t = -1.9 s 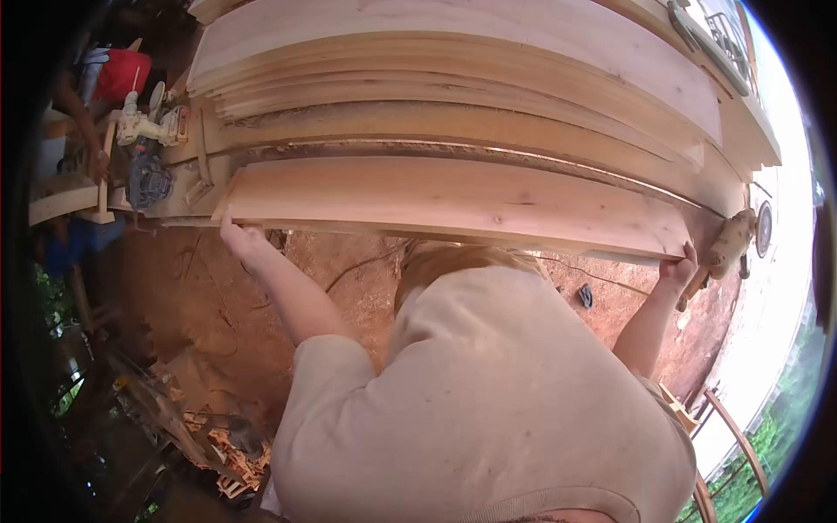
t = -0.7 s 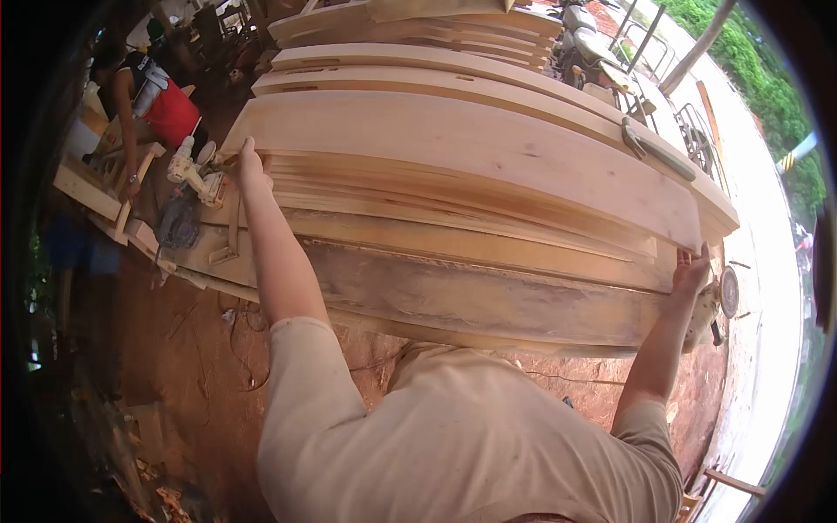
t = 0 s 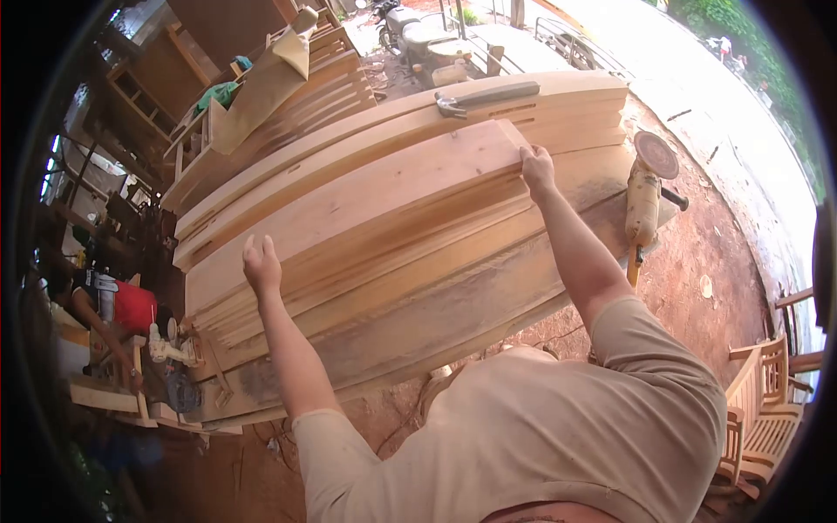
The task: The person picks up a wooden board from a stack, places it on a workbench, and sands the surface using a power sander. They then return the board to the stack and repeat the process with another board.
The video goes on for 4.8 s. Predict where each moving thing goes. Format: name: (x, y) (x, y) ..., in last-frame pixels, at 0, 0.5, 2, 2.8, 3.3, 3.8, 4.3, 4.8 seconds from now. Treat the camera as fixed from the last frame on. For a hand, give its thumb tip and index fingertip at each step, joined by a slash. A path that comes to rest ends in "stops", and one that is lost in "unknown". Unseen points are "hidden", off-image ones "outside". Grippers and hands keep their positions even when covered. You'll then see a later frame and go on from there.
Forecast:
pale knotty wooden board: (364, 197) (332, 208) (306, 219) stops
left hand: (265, 232)/(252, 232) (263, 210)/(257, 218) (344, 312)/(341, 305) outside outside outside outside outside
right hand: (522, 140)/(524, 143) (530, 156)/(539, 145) (534, 149)/(525, 154) (443, 419)/(437, 413) (455, 413)/(464, 405) (417, 466)/(423, 454) (423, 493)/(427, 486) (465, 452)/(468, 456)

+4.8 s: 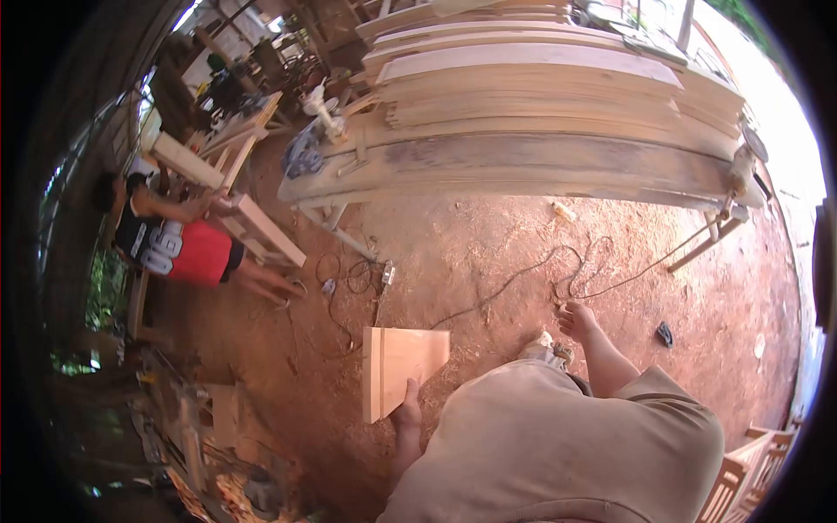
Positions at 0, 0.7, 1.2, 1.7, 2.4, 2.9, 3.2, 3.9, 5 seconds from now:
reddish wooden board: (404, 366) (534, 227) (553, 179) (545, 169) (565, 170) (560, 158) (543, 153) (565, 154) (575, 166)
left hand: (406, 375)/(392, 366) (405, 229)/(414, 219) (463, 175)/(469, 177) (498, 154)/(489, 166) (540, 165)/(527, 175) (535, 154)/(527, 166) (535, 153)/(527, 167) (575, 382)/(568, 374) (533, 152)/(520, 159)
right hand: (566, 298)/(567, 304) (670, 233)/(658, 221) (669, 181)/(660, 183) (663, 182)/(662, 193) (680, 177)/(695, 175) (680, 167)/(694, 168) (671, 159)/(687, 163) (613, 178)/(613, 149) (668, 141)/(667, 140)

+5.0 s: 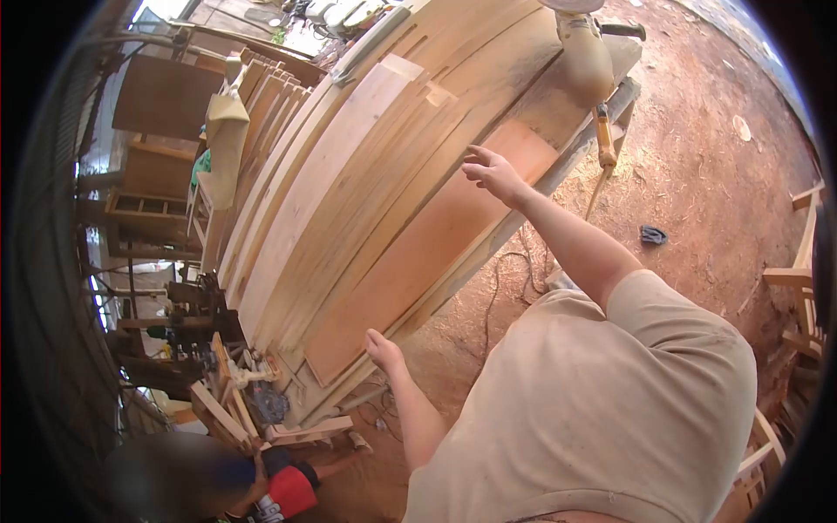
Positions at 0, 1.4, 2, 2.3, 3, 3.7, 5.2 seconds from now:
reddish wooden board: (425, 248) (433, 241) (443, 237) stops
left hand: (370, 325)/(372, 327) (392, 280)/(387, 298) (408, 266)/(393, 279) (406, 269)/(392, 278) (425, 299)/(430, 307) (603, 429)/(618, 412) (571, 369)/(585, 361)
right hand: (464, 164)/(468, 145) (467, 177)/(457, 153) (468, 186)/(458, 150) (464, 169)/(458, 137) (462, 175)/(455, 158) (452, 145)/(444, 120) (461, 161)/(443, 125)

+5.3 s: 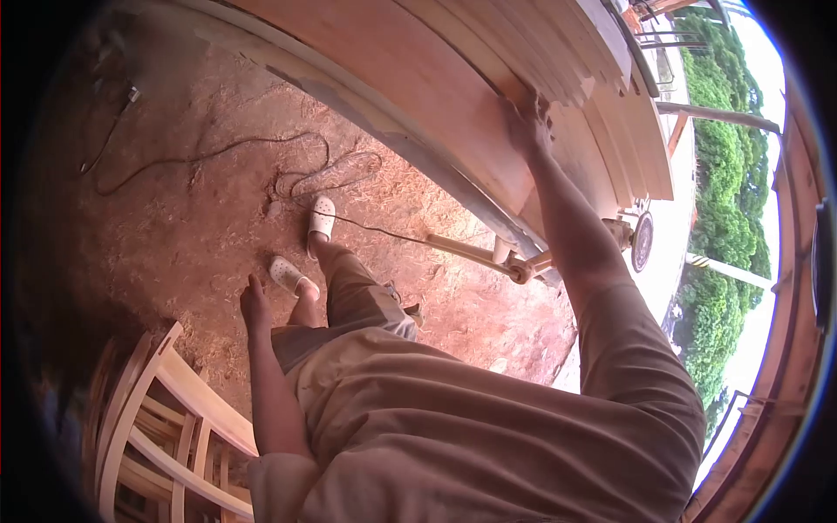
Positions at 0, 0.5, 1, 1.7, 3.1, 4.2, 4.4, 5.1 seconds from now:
left hand: (253, 271)/(263, 280) (504, 135)/(492, 158) (537, 38)/(507, 61) (532, 42)/(506, 57) (564, 5)/(522, 15) (545, 9)/(530, 8) (548, 7)/(523, 8) (394, 75)/(353, 68)
right hand: (500, 96)/(537, 84) (503, 94)/(540, 88) (500, 95)/(540, 92) (500, 104)/(539, 90) (506, 96)/(543, 92) (504, 97)/(536, 90) (503, 97)/(534, 90) (580, 193)/(599, 194)

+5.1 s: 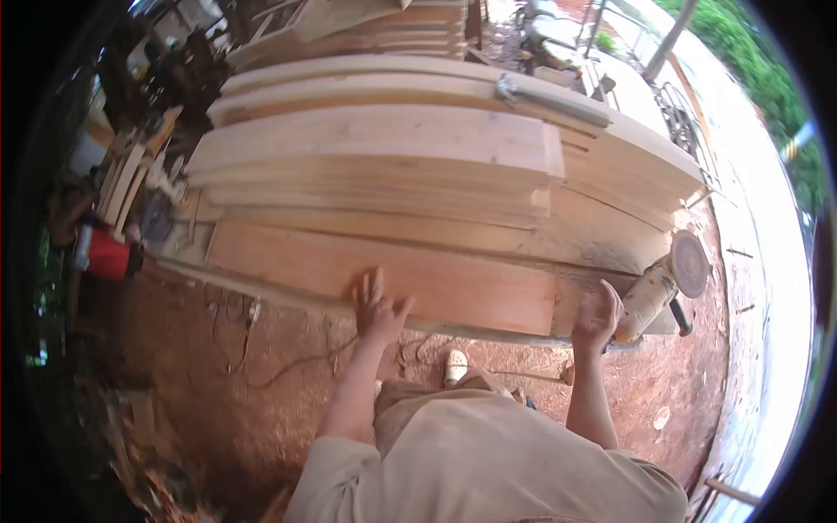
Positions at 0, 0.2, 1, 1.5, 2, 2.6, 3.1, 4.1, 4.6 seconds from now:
yellow power disc sander: (649, 298) (643, 303) (607, 322) (598, 330) (530, 344) (414, 342) (336, 296) (521, 349) (470, 342)
left hand: (410, 295)/(389, 296) (373, 279)/(351, 277) (547, 277)/(542, 251) (664, 299)/(645, 292) (457, 335)/(453, 325) (357, 307)/(357, 299) (298, 269)/(289, 262) (512, 282)/(508, 272) (465, 265)/(462, 261)
right hand: (582, 292)/(602, 278) (620, 337)/(631, 338) (575, 385)/(591, 375) (593, 383)/(614, 369) (529, 425)/(538, 410) (411, 434)/(430, 423) (367, 371)/(368, 358) (495, 429)/(495, 416) (430, 421)/(434, 409)

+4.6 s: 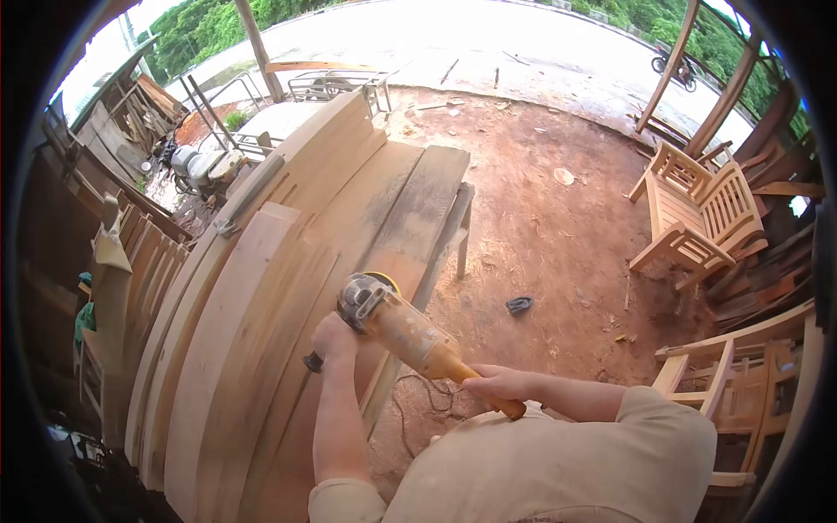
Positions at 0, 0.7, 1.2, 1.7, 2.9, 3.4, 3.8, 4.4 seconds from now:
yellow power disc sander: (405, 333) (323, 481) (314, 477) (377, 370) (427, 333) (350, 447) (318, 496) (356, 428)
left hand: (341, 320)/(338, 322) (292, 490)/(283, 491) (290, 494)/(285, 493) (322, 379)/(316, 379) (365, 324)/(354, 321) (305, 463)/(301, 463) (307, 510)/(291, 507) (318, 446)/(308, 447)
right hand: (464, 381)/(460, 378) (386, 495)/(389, 492) (376, 483)/(381, 480) (452, 404)/(451, 405) (483, 383)/(474, 381) (408, 464)/(418, 463) (365, 505)/(374, 503) (412, 447)/(417, 437)

